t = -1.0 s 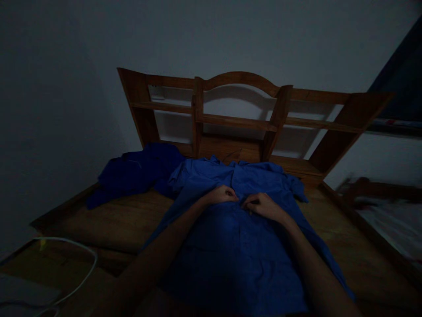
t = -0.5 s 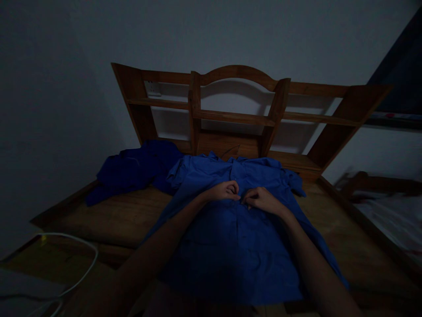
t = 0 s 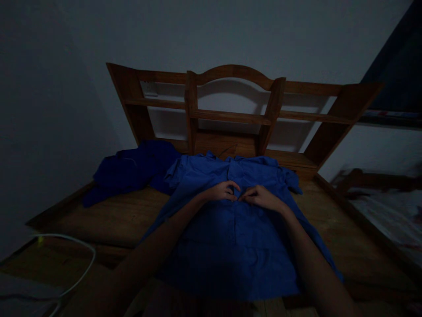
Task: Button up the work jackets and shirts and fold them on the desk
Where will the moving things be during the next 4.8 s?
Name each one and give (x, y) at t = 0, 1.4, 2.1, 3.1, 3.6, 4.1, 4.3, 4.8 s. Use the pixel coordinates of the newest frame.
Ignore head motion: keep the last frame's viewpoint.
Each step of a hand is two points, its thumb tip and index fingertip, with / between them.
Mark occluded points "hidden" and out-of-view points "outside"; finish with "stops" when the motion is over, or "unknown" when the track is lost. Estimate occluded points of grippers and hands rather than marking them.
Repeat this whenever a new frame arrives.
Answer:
left hand: (238, 201)/(241, 191) (229, 201)/(229, 196) (231, 207)/(231, 202) (234, 193)/(235, 191) (232, 193)/(234, 190) (237, 189)/(234, 191) (236, 191)/(234, 192) (233, 191)/(231, 192)
right hand: (246, 199)/(241, 201) (242, 202)/(241, 199) (242, 202)/(238, 201) (242, 192)/(239, 191) (239, 193)/(239, 191) (238, 196)/(238, 192) (237, 196)/(237, 193) (238, 192)/(236, 192)

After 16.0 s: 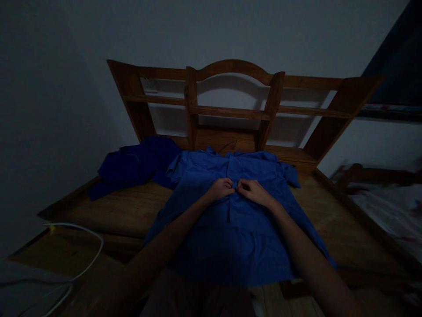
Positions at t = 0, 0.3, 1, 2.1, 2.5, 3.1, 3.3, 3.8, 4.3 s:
blue work shirt with neon chest stripe: (231, 205) (231, 205) (231, 206) (235, 198) stops
left hand: (234, 192)/(233, 187) (233, 192)/(233, 187) (236, 192)/(234, 188) (235, 226)/(238, 215) (239, 225)/(243, 220) (241, 220)/(241, 217) (240, 221)/(241, 218) (237, 223)/(241, 221) (244, 219)/(240, 218)
right hand: (239, 189)/(239, 192) (239, 189)/(239, 191) (239, 189)/(239, 192) (243, 227)/(246, 222) (256, 217)/(261, 214) (250, 225)/(251, 222) (250, 226)/(249, 227) (246, 226)/(245, 222) (244, 227)/(246, 222)

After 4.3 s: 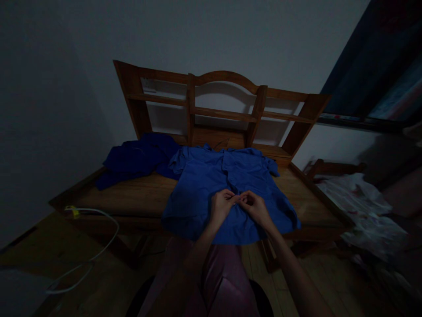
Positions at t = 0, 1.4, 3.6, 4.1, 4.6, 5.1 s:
blue work shirt with neon chest stripe: (229, 185) (230, 185) (220, 209) (220, 209) (220, 209) (220, 197)

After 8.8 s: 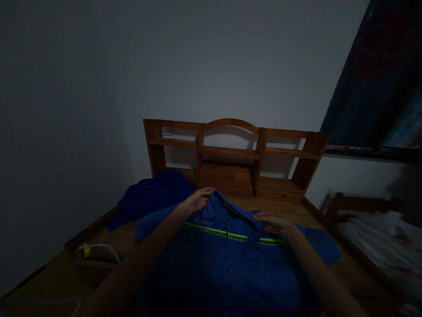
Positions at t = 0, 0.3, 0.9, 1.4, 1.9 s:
left hand: (214, 193)/(215, 189) (213, 193)/(215, 190) (208, 195)/(212, 190) (214, 198)/(214, 189) (211, 197)/(209, 197)

